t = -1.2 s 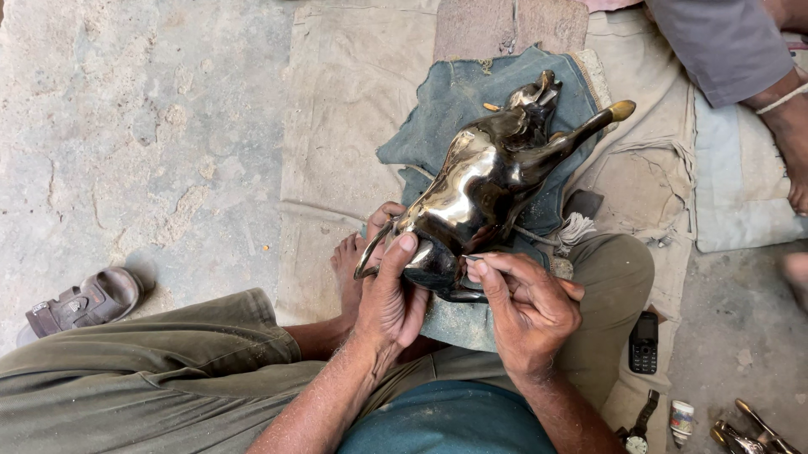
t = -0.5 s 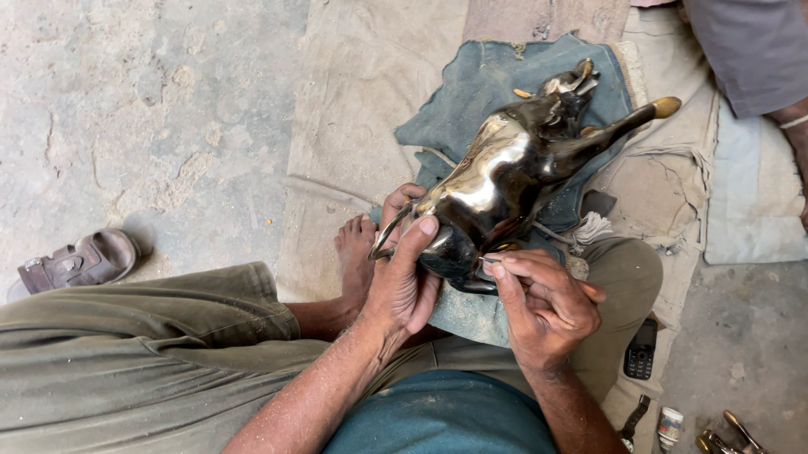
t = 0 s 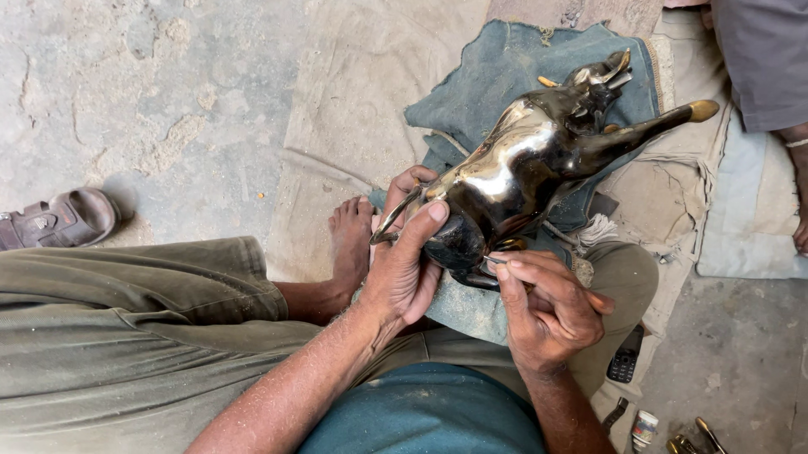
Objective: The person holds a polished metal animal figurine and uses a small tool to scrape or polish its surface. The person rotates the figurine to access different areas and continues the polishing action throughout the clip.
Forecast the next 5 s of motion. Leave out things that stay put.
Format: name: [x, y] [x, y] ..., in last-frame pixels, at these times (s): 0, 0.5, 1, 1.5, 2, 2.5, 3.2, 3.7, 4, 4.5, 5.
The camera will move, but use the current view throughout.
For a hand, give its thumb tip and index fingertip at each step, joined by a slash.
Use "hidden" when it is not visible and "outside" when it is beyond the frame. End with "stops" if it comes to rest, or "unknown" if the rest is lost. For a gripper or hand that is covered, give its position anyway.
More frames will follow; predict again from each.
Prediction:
polished metal bull figurine: [520, 168] [530, 165] [536, 160] [537, 161] [536, 162] [521, 160] [529, 162] [539, 156] [539, 157] [531, 198] [518, 202]
small thin metal scraping tool: [496, 260] [503, 266] [505, 269] [506, 274] [524, 277] [500, 245] [500, 249] [506, 261] [503, 268] [502, 274] [492, 252]
left hand: [440, 207]/[433, 175] [453, 206]/[445, 174] [462, 202]/[454, 172] [466, 202]/[457, 172] [465, 205]/[458, 174] [445, 200]/[440, 171] [452, 202]/[448, 173] [466, 200]/[459, 169] [468, 199]/[463, 167] [489, 184]/[489, 164] [483, 164]/[496, 168]
right hand: [503, 269]/[515, 264] [510, 273]/[521, 270] [510, 276]/[518, 272] [523, 282]/[524, 271] [536, 280]/[540, 270] [511, 253]/[519, 244] [509, 257]/[517, 256] [511, 269]/[523, 268] [507, 274]/[515, 273] [520, 281]/[532, 270] [503, 254]/[517, 245]

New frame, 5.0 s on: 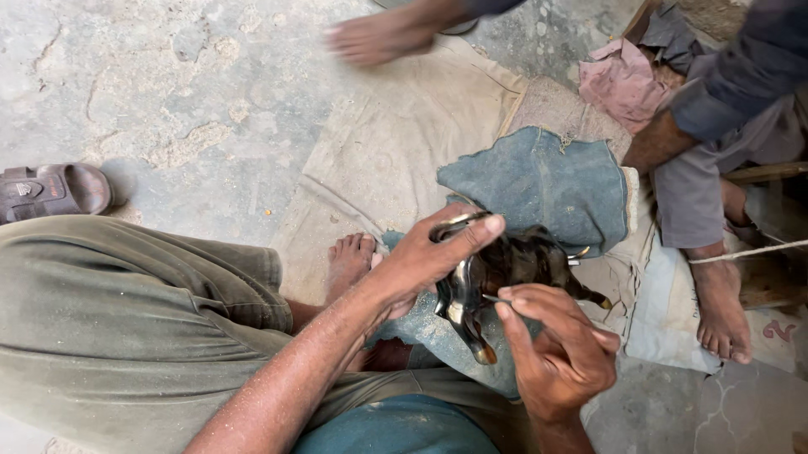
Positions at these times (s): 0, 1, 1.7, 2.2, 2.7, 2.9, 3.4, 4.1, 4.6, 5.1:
small thin metal scraping tool: [494, 299] [492, 288] [488, 299] [481, 303] [484, 312] [479, 308] [482, 316] [466, 306] [470, 306] [471, 298]
left hand: [496, 225]/[495, 231] [508, 209]/[504, 219] [504, 209]/[505, 212] [501, 209]/[504, 216] [491, 211]/[492, 213] [490, 210]/[494, 213] [485, 209]/[489, 215] [493, 210]/[492, 215] [497, 210]/[495, 209] [504, 209]/[500, 214]
right hand: [500, 303]/[519, 296] [501, 293]/[509, 291] [497, 305]/[505, 300] [492, 312]/[497, 305] [490, 322]/[503, 317] [488, 318]/[501, 308] [490, 321]/[502, 313] [477, 314]/[486, 300] [482, 312]/[489, 300] [481, 302]/[484, 291]

